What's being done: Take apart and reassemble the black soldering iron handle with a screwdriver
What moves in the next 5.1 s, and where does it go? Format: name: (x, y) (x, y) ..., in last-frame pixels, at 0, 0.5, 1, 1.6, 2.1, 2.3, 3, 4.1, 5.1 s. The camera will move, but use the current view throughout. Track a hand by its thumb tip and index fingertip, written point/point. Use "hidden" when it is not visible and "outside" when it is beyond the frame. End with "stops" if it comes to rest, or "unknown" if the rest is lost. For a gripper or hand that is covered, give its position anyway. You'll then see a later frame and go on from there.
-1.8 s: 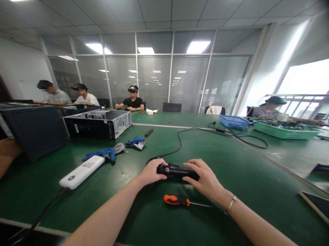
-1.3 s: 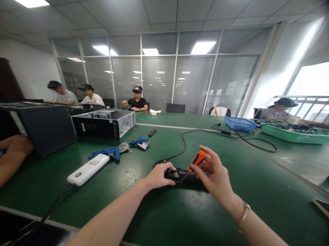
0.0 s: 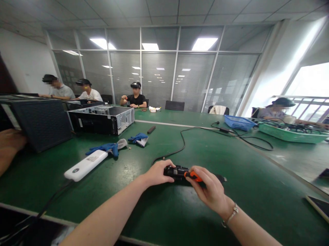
left hand: (174, 184)/(175, 170) (174, 184)/(175, 170) (174, 183)/(175, 170) (175, 180)/(176, 169) (176, 184)/(177, 172) (178, 184)/(182, 172) (180, 184)/(181, 174) stops
right hand: (191, 181)/(192, 170) (191, 181)/(193, 172) (189, 179)/(184, 166) (190, 177)/(187, 164) (189, 179)/(188, 165) (189, 178)/(187, 166) (188, 180)/(187, 168) (191, 178)/(190, 165) (189, 178)/(189, 165)

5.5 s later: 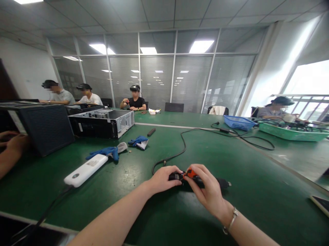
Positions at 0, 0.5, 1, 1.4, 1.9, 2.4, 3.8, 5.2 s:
orange and black screwdriver: (189, 174) (192, 170) (196, 162) (188, 157) (189, 156) (189, 155) (192, 156) (183, 163)
left hand: (182, 184)/(183, 175) (180, 186)/(179, 172) (183, 193)/(182, 177) (183, 190)/(185, 174) (183, 189)/(185, 173) (182, 189)/(184, 172) (178, 188)/(179, 174) (178, 184)/(179, 177)
right hand: (191, 179)/(190, 166) (192, 178)/(194, 162) (196, 167)/(203, 149) (188, 161)/(187, 146) (187, 159)/(189, 144) (188, 159)/(190, 145) (189, 158)/(193, 144) (183, 169)/(190, 154)

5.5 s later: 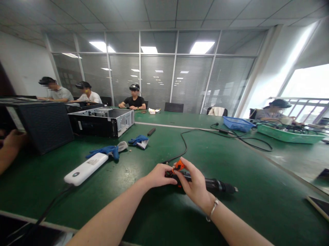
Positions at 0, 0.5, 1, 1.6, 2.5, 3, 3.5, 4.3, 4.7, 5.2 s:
orange and black screwdriver: (178, 167) (174, 167) (172, 162) stops
left hand: (178, 184)/(176, 179) (179, 184)/(181, 175) stops
right hand: (179, 172)/(181, 158) (175, 172)/(173, 158) (173, 167)/(170, 154) stops

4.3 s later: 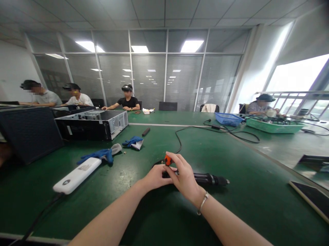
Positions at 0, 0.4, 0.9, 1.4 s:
orange and black screwdriver: (168, 161) (168, 162) (167, 162) (166, 181)
right hand: (168, 167)/(165, 153) (168, 167)/(165, 153) (168, 167)/(164, 153) (172, 191)/(163, 175)

